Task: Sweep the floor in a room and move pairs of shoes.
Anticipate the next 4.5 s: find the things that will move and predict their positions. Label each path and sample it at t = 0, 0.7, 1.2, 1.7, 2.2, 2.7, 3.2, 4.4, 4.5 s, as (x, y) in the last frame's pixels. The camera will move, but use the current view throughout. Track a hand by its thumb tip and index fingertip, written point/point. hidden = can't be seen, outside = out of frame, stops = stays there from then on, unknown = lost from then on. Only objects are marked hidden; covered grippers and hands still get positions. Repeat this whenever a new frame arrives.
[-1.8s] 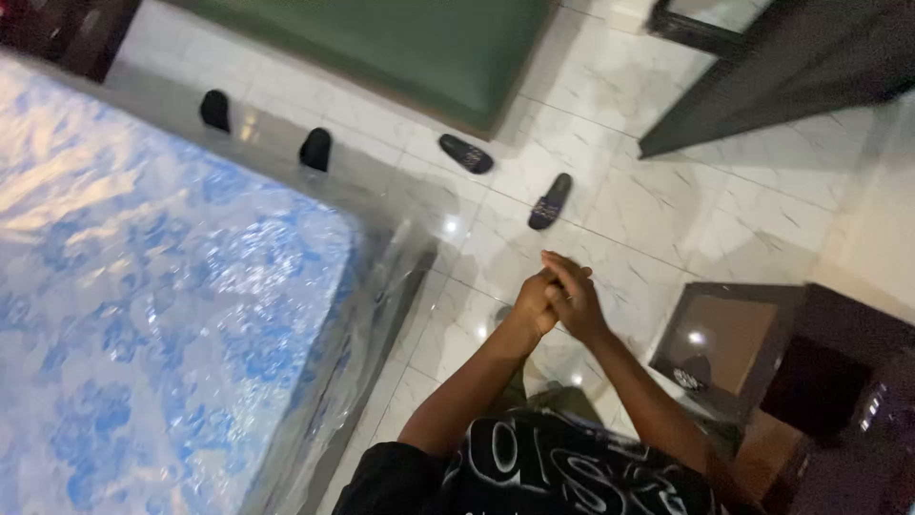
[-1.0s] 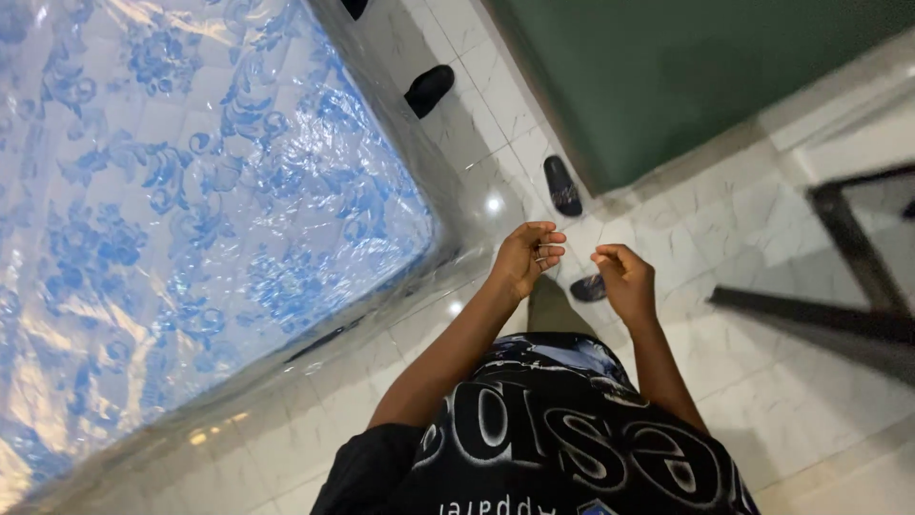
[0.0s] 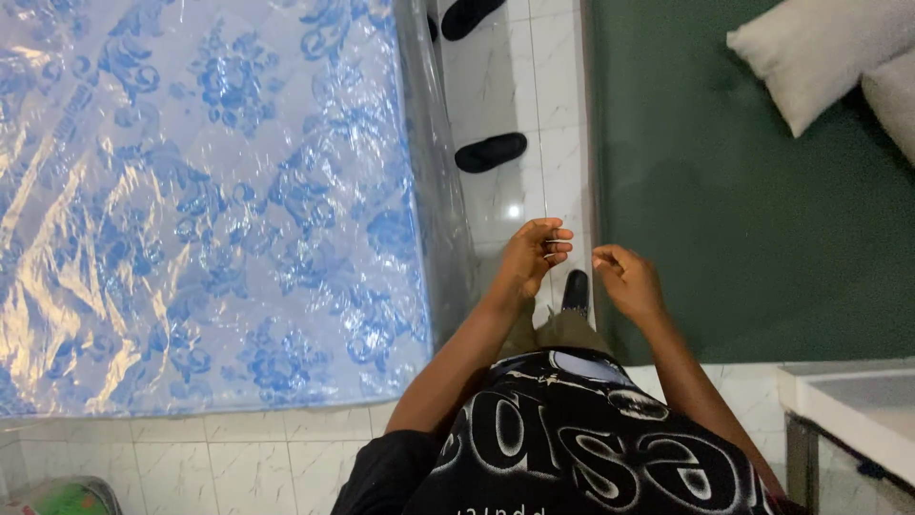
black flip-flop: (490, 152) (490, 152) (490, 152) (490, 152) (493, 144) (492, 71) (486, 134) outside outside
black flip-flop: (470, 14) (470, 14) (470, 14) (470, 14) (470, 14) (470, 14) (470, 14) outside outside
left hand: (549, 227)/(556, 223) (523, 118)/(530, 120) (515, 112)/(521, 114) (489, 134)/(491, 136) (487, 140)/(490, 142) (499, 89)/(480, 83) (490, 136)/(476, 138) outside outside
right hand: (595, 261)/(597, 253) (567, 107)/(565, 103) (530, 101)/(528, 101) (518, 148)/(517, 144) (506, 160)/(502, 154) (514, 96)/(512, 81) (507, 118)/(503, 115) outside outside

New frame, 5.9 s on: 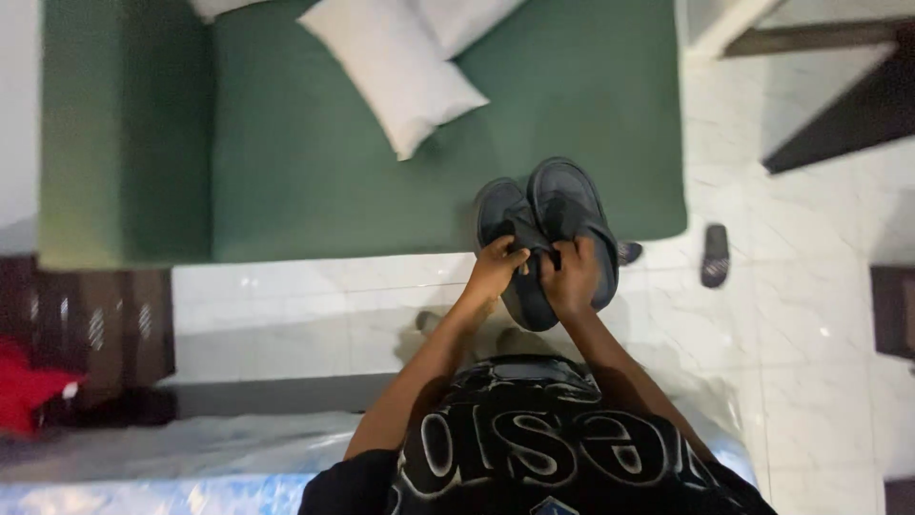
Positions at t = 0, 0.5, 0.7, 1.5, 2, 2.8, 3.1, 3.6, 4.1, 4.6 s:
black flip-flop: (512, 240) (680, 257) (722, 251) (908, 193) outside outside outside outside outside outside
black flip-flop: (573, 229) (719, 276) (752, 288) outside outside (890, 93) (912, 75) outside outside outside
dark door with metal handle: (851, 114) (851, 114) (851, 114) (851, 114) (851, 114) outside outside outside outside outside
left hand: (529, 250)/(528, 253) (678, 262)/(677, 241) (726, 270)/(731, 268) (892, 243)/(904, 217) outside outside outside outside outside outside
right hand: (545, 254)/(557, 246) (695, 274)/(720, 278) (730, 273)/(765, 281) outside outside outside outside outside outside outside

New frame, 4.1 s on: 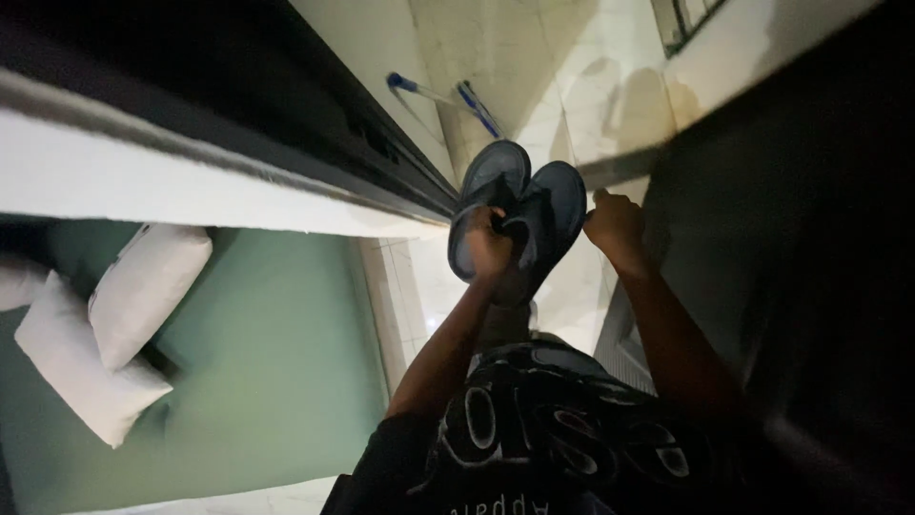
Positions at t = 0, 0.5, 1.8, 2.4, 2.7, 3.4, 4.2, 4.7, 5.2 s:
black flip-flop: (488, 200) (454, 142) (461, 249) (435, 440) (422, 499) outside outside outside outside
black flip-flop: (543, 226) (517, 179) (519, 250) (484, 416) (466, 468) outside outside outside outside
blue broom with metal handle: (446, 99) (446, 99) (486, 160) (444, 290) (416, 330) (413, 349) (465, 359) (560, 416) (649, 476)
left hand: (498, 231)/(500, 212) (477, 166)/(474, 152) (486, 252)/(478, 252) (458, 440)/(453, 441) (452, 492)/(443, 497) outside outside outside outside
right hand: (589, 211)/(599, 204) (496, 97)/(498, 90) (465, 144)/(467, 139) (429, 328)/(427, 322) (406, 380)/(401, 375) (364, 411)/(366, 404) (450, 464)/(452, 450) outside outside

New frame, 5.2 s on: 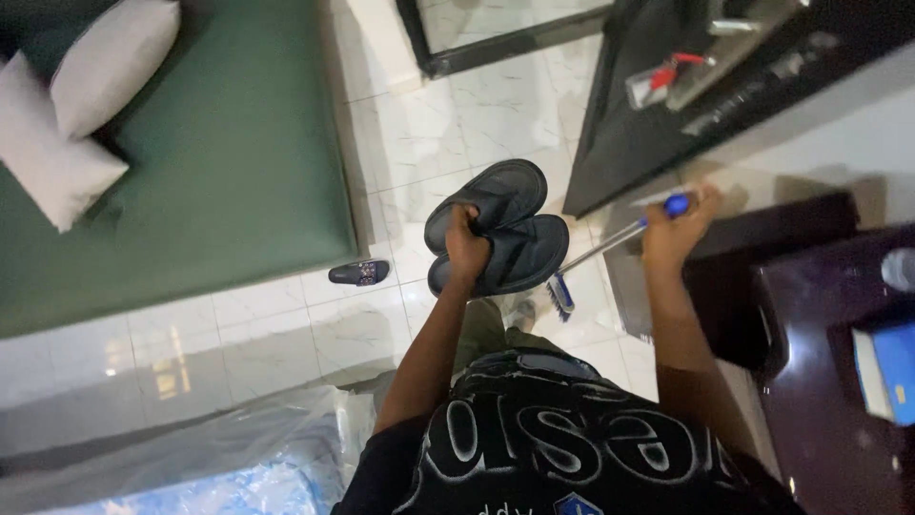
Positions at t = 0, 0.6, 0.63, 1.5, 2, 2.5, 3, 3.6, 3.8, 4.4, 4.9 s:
black flip-flop: (488, 203) (491, 205) (490, 203) (495, 164) (530, 104) (545, 71) (540, 83) (526, 96) (523, 103) (506, 119) (522, 125)
black flip-flop: (506, 256) (497, 262) (496, 261) (498, 215) (544, 150) (577, 103) (574, 115) (560, 126) (555, 132) (540, 148) (551, 156)
dark door with metal handle: (693, 86) (657, 120) (652, 119) outside stops
blue broom with metal handle: (606, 246) (619, 216) (615, 215) (633, 156) (627, 160) (660, 55) (652, 5) (636, 52) (613, 84) (648, 91) (604, 154)
left hand: (474, 231)/(472, 214) (473, 232)/(475, 216) (472, 232)/(475, 215) (477, 188)/(480, 171) (520, 135)/(525, 120) (552, 105)/(541, 86) (539, 116)/(537, 100) (527, 125)/(524, 113) (522, 131)/(520, 121) (511, 150)/(505, 137) (519, 152)/(518, 140)
right hand: (651, 206)/(696, 182) (680, 171)/(713, 125) (673, 170)/(704, 126) (655, 159)/(660, 150) (628, 186)/(624, 191) (657, 87)/(654, 87) (623, 17)/(626, 16) (612, 86)/(612, 86) (606, 139)/(609, 134) (629, 137)/(638, 139) (616, 208)/(619, 213)

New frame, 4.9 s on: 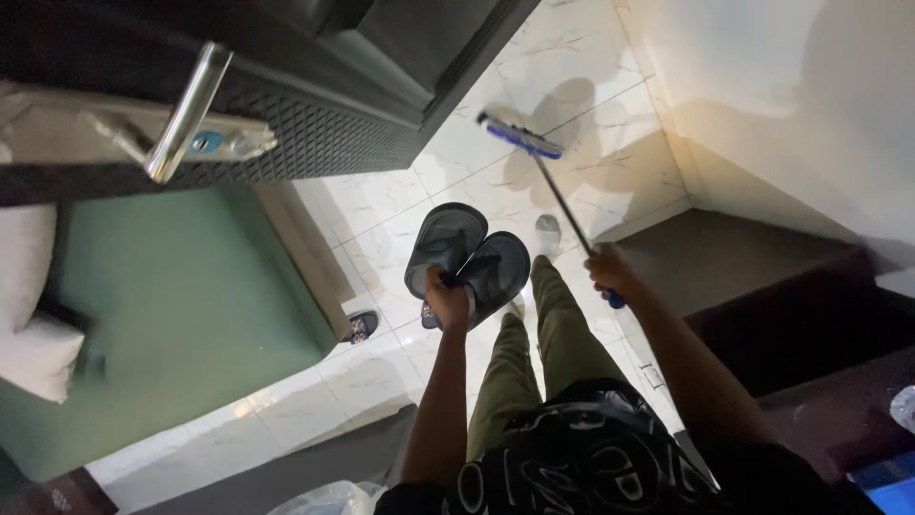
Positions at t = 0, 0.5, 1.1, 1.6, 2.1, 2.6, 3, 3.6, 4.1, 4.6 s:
black flip-flop: (446, 248) (451, 243) (446, 267) (425, 314) (422, 315) (417, 309) (411, 314) (397, 311) (387, 307) (393, 295)
black flip-flop: (486, 278) (488, 276) (482, 304) (464, 347) (462, 348) (457, 342) (451, 344) (437, 341) (427, 339) (432, 325)
blue broom with metal handle: (560, 203) (597, 111) (623, 208) (556, 267) (626, 248) (564, 294) (586, 270) (520, 282) (563, 227) (530, 220)
left hand: (450, 281)/(445, 270) (452, 279)/(448, 269) (445, 301)/(441, 292) (426, 350)/(422, 335) (424, 348)/(420, 340) (416, 345)/(415, 335) (416, 349)/(410, 338) (404, 347)/(396, 333) (389, 343)/(386, 329) (397, 330)/(393, 320)
right hand: (582, 271)/(585, 274) (622, 186)/(626, 184) (606, 266)/(611, 266) (560, 322)/(565, 321) (599, 282)/(597, 289) (556, 330)/(556, 338) (595, 319)/(586, 321) (552, 311)/(548, 316) (532, 270)/(530, 279) (556, 258)/(555, 273)

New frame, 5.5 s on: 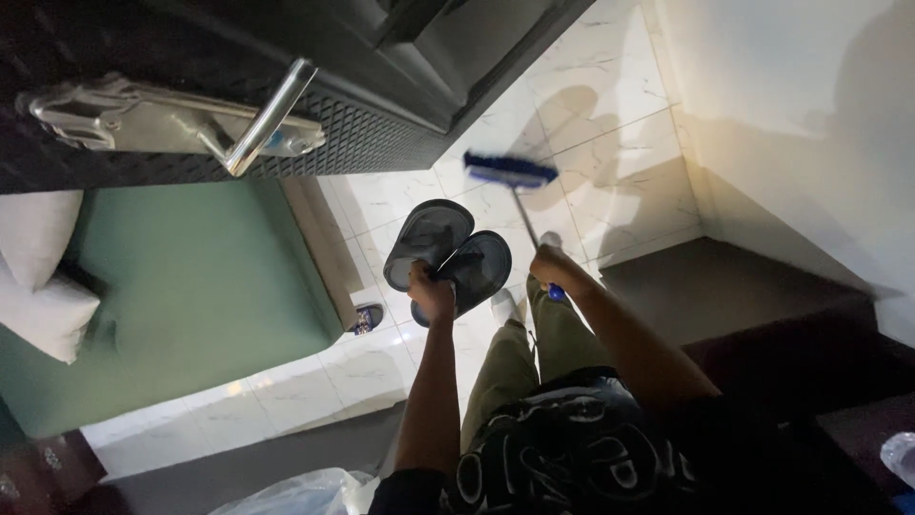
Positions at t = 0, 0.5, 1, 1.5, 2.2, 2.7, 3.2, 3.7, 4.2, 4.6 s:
black flip-flop: (429, 243) (453, 234) (481, 288) (510, 353) (576, 421) (575, 423) (562, 423) (553, 418) (546, 408) (557, 407)
black flip-flop: (469, 275) (487, 275) (502, 336) (523, 398) (569, 465) (565, 468) (554, 468) (550, 464) (546, 452) (557, 452)
blue broom with metal handle: (523, 217) (603, 249) (614, 346) (600, 458) (641, 501) (661, 471) (662, 467) (650, 445) (664, 434) (676, 455)
left hand: (436, 280)/(429, 268) (450, 272)/(448, 258) (466, 323)/(468, 307) (488, 379)/(494, 370) (546, 440)/(554, 433) (543, 443)/(557, 433) (534, 444)/(543, 434) (525, 439)/(535, 428) (522, 430)/(530, 419) (533, 430)/(542, 415)
right hand: (551, 279)/(558, 276) (611, 314)/(617, 312) (631, 407)/(634, 410) (627, 484)/(615, 480) outside/(667, 508) (697, 494)/(693, 485) (701, 487)/(698, 476) (687, 450)/(683, 444) (713, 449)/(698, 436) (675, 457)/(686, 455)

